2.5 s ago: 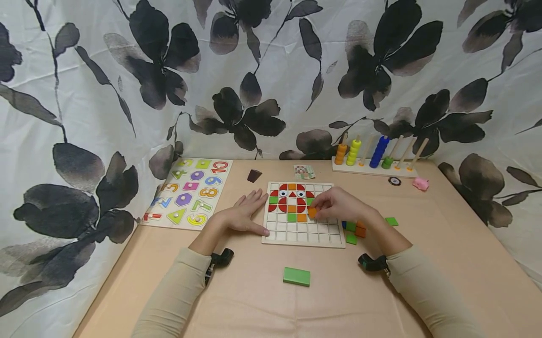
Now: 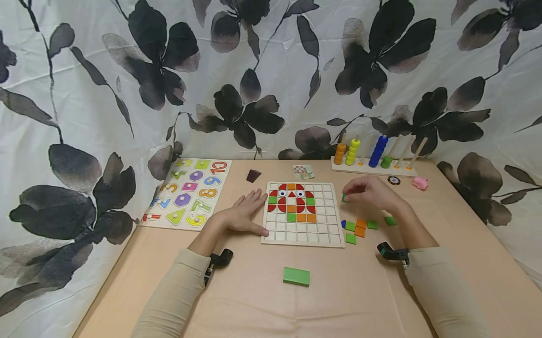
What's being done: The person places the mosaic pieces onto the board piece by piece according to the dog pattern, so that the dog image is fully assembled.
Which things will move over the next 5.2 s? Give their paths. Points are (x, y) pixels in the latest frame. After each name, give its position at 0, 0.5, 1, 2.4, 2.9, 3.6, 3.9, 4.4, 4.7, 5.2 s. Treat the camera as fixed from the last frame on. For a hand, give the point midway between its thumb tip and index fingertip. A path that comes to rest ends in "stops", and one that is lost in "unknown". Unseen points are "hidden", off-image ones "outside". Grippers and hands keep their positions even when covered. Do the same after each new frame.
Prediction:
dark green quarter-circle tile: (345, 199) (321, 215) stops
small blue tile: (343, 223) (343, 223) hidden (355, 215) (353, 215) (331, 220) stops
right hand: (344, 198) (319, 214) (317, 218) (354, 217) (352, 218) (330, 222) stops

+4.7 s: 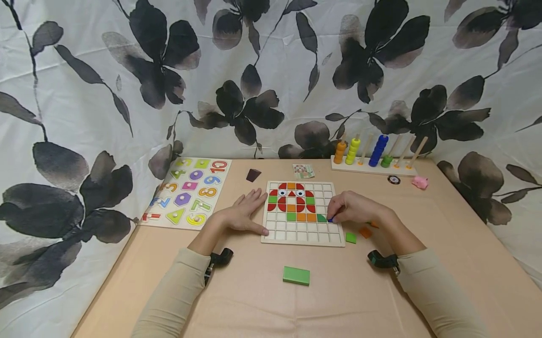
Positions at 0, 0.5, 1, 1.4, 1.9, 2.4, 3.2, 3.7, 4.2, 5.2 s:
green square tile: (391, 220) (391, 220) (391, 220) (391, 220) (389, 214) (337, 199) (291, 225) stops
orange square tile: (376, 222) (376, 222) (376, 222) (376, 222) (376, 222) (376, 222) (376, 222) (376, 222) (376, 222) (370, 208)
right hand: (330, 222) (330, 220) (345, 199) (387, 210) (390, 216) (336, 198) (286, 225) (301, 216) (364, 212) (369, 209)

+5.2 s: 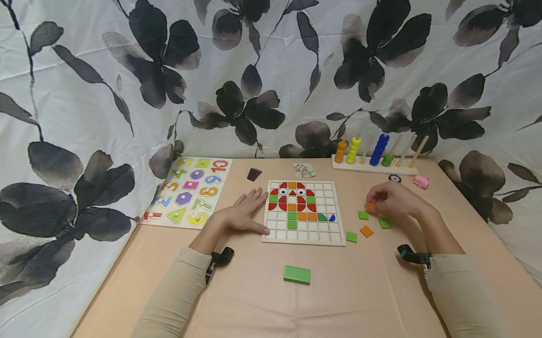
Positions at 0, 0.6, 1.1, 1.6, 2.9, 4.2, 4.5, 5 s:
orange square tile: (370, 207) (317, 209) (302, 222) stops
orange square tile: (367, 231) (367, 231) (367, 231) (367, 231) (367, 231) (314, 220) (312, 225) (312, 226)
right hand: (370, 208) (317, 208) (299, 222) (298, 225) (351, 225) (312, 220) (310, 225) (309, 225)

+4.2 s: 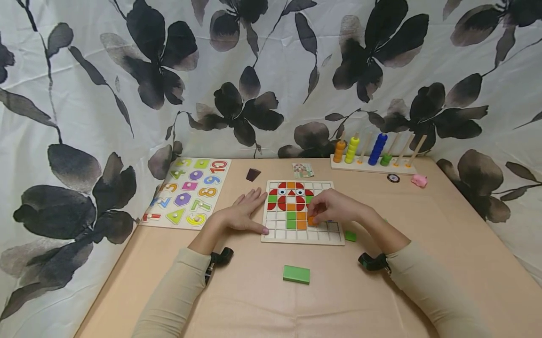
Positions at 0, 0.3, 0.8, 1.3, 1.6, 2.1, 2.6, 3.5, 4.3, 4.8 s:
green square tile: (361, 212) (361, 212) (361, 212) (361, 212) (361, 210) (354, 207) (324, 222) stops
green square tile: (383, 223) (383, 223) (383, 223) (383, 223) (383, 223) (383, 223) (383, 223) (383, 223) (382, 223) (328, 201)
right hand: (311, 220) (309, 224) (308, 225) (350, 201) (360, 210) (355, 209) (324, 225) (339, 212) (382, 223) (326, 200)

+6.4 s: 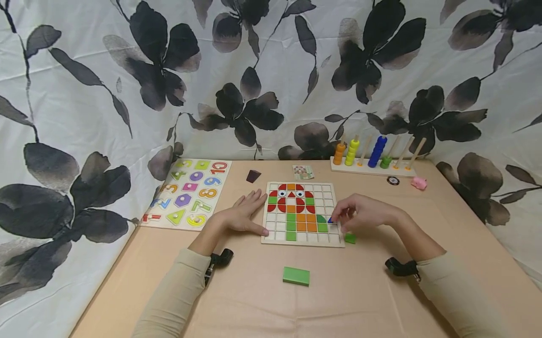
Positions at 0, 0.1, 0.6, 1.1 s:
green square tile: (350, 238) (350, 238) (350, 236) (332, 221)
right hand: (336, 227) (346, 232) (350, 238) (334, 220)

